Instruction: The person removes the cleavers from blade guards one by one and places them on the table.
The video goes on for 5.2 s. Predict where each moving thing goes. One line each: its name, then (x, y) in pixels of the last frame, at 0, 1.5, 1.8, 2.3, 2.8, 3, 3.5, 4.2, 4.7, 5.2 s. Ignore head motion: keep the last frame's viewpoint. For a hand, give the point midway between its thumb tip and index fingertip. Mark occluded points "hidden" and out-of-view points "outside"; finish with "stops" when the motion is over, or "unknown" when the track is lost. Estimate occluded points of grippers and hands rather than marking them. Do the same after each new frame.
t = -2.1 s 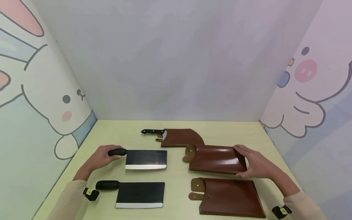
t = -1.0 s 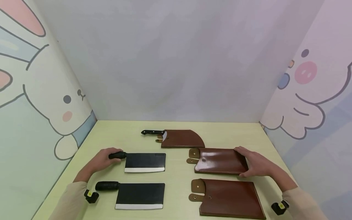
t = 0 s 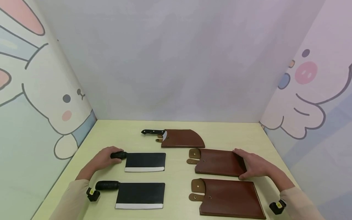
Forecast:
left hand: (120, 157) (142, 132) (144, 131) (148, 132) (148, 132) (149, 133) (150, 133) stops
right hand: (237, 165) (210, 137) (202, 134) (194, 137) (190, 139) (189, 139) (188, 139) (187, 139) (190, 136) (192, 137)

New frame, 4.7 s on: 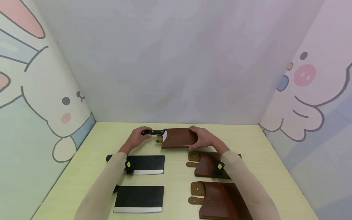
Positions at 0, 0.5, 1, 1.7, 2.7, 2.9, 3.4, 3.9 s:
curved brown leather blade guard: (182, 138) (183, 139) (184, 138) (187, 137) (190, 137) (190, 137) (193, 137) (195, 137)
left hand: (150, 134) (151, 136) (151, 135) (147, 134) (142, 133) (141, 133) (138, 133) (136, 132)
right hand: (189, 138) (191, 139) (192, 139) (195, 138) (199, 137) (199, 137) (202, 138) (204, 139)

